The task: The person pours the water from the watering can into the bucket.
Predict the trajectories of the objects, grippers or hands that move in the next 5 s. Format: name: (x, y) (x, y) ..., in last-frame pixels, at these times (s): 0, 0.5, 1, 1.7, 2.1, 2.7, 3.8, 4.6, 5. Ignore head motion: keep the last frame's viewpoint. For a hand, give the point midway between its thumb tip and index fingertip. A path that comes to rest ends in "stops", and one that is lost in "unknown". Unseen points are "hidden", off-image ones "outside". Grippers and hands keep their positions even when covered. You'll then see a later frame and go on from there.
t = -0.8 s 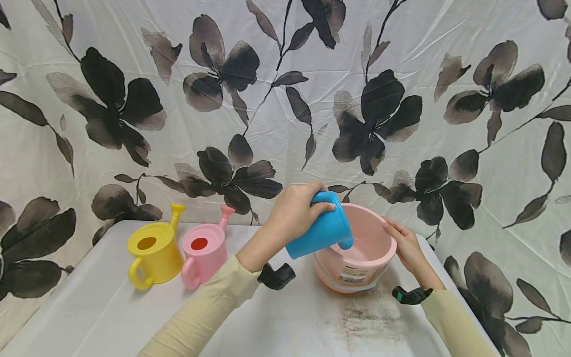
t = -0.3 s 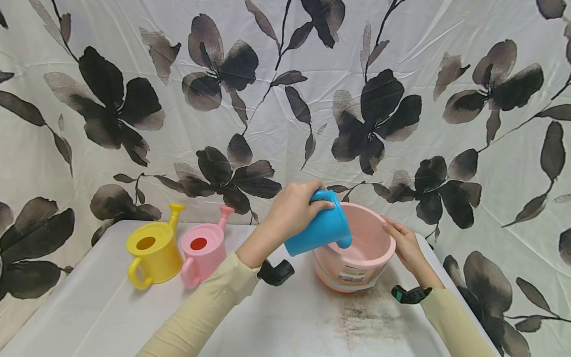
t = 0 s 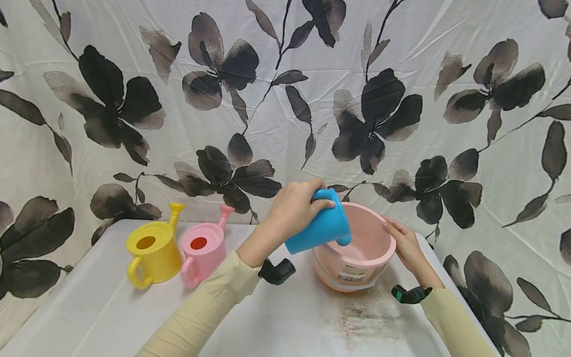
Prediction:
blue watering can: (319, 225) (320, 224) (324, 224) (324, 223) (320, 227) (313, 231) (292, 244) (268, 253) (260, 253)
left hand: (320, 202) (322, 202) (325, 202) (317, 201) (308, 205) (290, 213) (265, 235) (242, 246) (237, 247)

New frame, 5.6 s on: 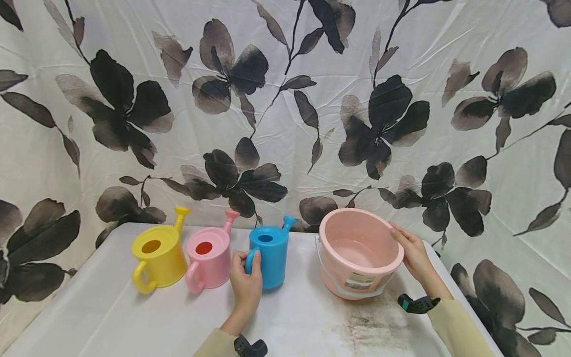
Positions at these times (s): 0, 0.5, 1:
left hand: (248, 251) (254, 267) (260, 264)

